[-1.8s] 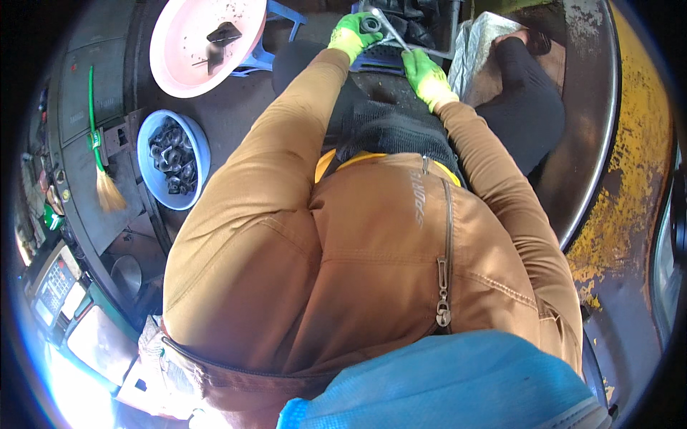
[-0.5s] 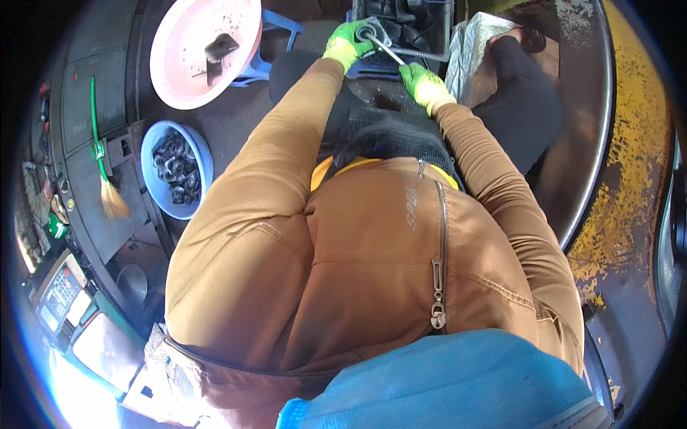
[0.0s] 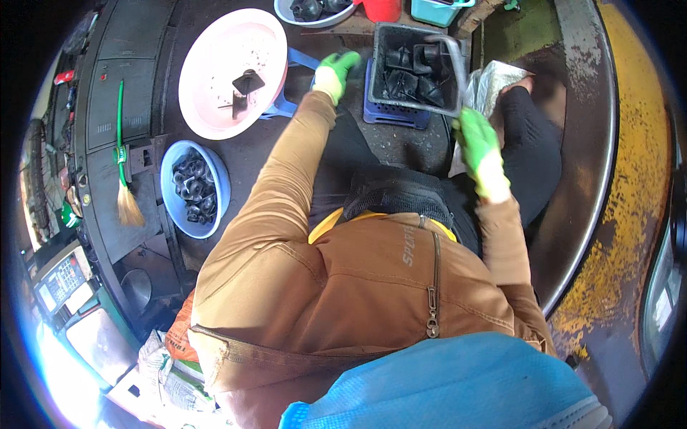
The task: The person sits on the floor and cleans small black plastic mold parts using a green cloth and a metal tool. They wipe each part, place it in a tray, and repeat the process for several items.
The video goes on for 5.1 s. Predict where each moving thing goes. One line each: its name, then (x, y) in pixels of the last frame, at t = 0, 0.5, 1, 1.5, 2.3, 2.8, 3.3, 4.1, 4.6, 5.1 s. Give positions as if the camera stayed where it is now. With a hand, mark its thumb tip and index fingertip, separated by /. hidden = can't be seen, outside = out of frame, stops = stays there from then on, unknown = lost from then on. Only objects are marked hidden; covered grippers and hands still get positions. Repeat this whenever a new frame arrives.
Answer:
L-shaped metal tool: (460, 77) (500, 83) (491, 85) (412, 87) (402, 96) stops
black plastic horn-shaped part: hidden (436, 55) (446, 48) (386, 90) (380, 92) stops
left hand: (358, 60)/(351, 54) (350, 14)/(356, 19) (433, 48)/(427, 39) (374, 103)/(377, 101) (390, 98)/(385, 81) (391, 99)/(387, 82) (390, 98)/(385, 79) (391, 100)/(387, 82) stops
right hand: (461, 119)/(453, 117) (494, 117)/(481, 128) (484, 114)/(473, 126) (422, 110)/(422, 116) (411, 119)/(417, 120) (414, 120)/(422, 124) stops

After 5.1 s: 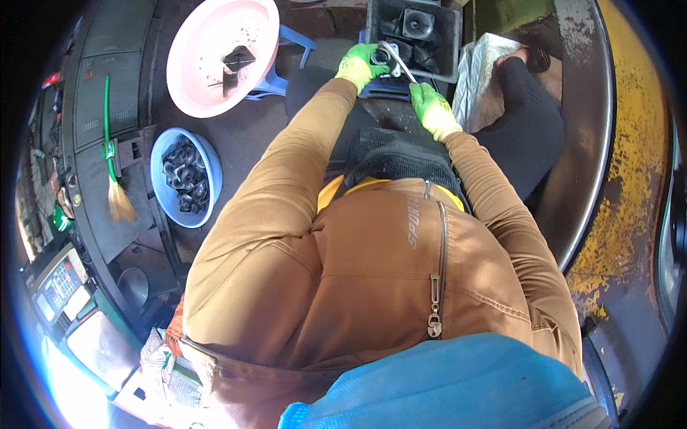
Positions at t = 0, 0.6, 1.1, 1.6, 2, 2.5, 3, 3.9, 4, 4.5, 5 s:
L-shaped metal tool: (403, 64) (501, 53) (492, 47) (474, 47) (402, 66) (398, 63) (403, 57) (402, 65) (403, 59) stops
black plastic horn-shaped part: (383, 57) outside hidden hidden hidden hidden hidden hidden hidden hidden hidden
black plastic horn-shaped part: (418, 24) (418, 24) (418, 24) (404, 30) (383, 53) stops
left hand: (388, 71)/(383, 53) outside (397, 21)/(391, 17) (394, 38)/(393, 34) (368, 76)/(369, 67) (389, 63)/(381, 48) stops
right hand: (413, 89)/(418, 96) (496, 84)/(484, 97) (489, 78)/(477, 89) (470, 75)/(460, 89) (414, 84)/(418, 93) (413, 82)/(419, 87) (414, 81)/(419, 86) (412, 87)/(417, 91) stops

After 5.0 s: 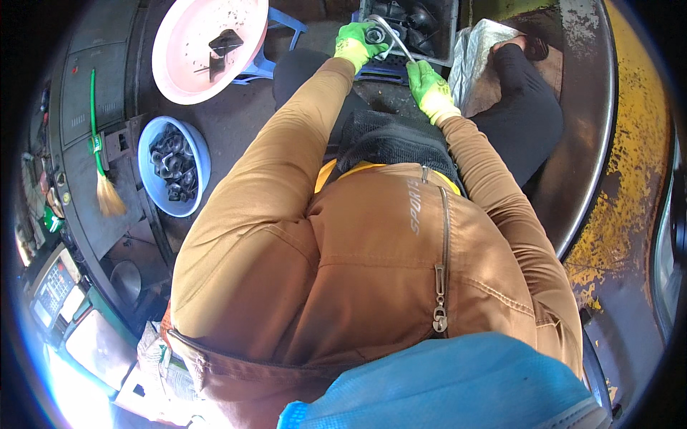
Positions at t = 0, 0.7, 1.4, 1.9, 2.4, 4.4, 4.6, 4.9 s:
L-shaped metal tool: (399, 41) (396, 45) (397, 52) (398, 47) (453, 32) (435, 41) (453, 33) (446, 33)
black plastic horn-shaped part: (377, 36) (376, 37) (377, 37) (377, 36) (380, 21) (401, 14) (386, 7) (390, 8)
left hand: (385, 48)/(375, 35) (385, 47)/(376, 33) (386, 48)/(378, 33) (384, 48)/(377, 31) (389, 25)/(370, 9) (416, 12)/outside (401, 5)/outside (406, 5)/outside
right hand: (409, 68)/(416, 75) (407, 69)/(413, 75) (408, 68)/(416, 74) (409, 65)/(416, 72) (454, 72)/(444, 72) (455, 84)/(455, 79) stops

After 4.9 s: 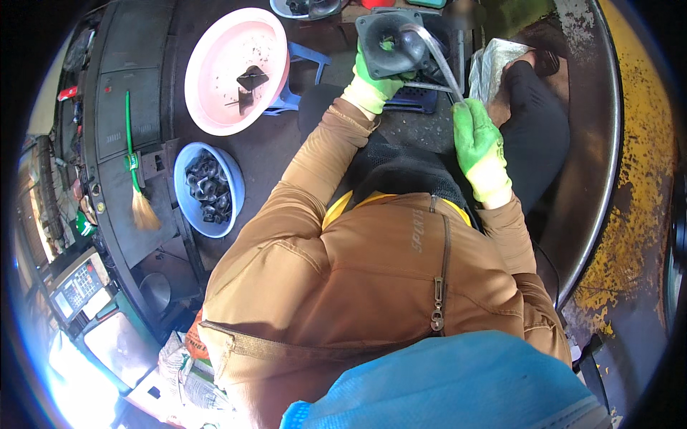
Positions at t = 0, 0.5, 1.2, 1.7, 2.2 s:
L-shaped metal tool: (442, 63) (443, 67) (484, 60) (470, 59) (466, 60)
black plastic horn-shaped part: (391, 44) (400, 46) (312, 6) outside outside
left hand: (404, 39)/(409, 27) (431, 51)/(423, 32) (298, 8)/(305, 10) outside/(310, 1) outside
right hand: (455, 113)/(453, 110) (456, 119)/(454, 110) (483, 101)/(472, 105) (476, 96)/(462, 104) (467, 97)/(456, 102)

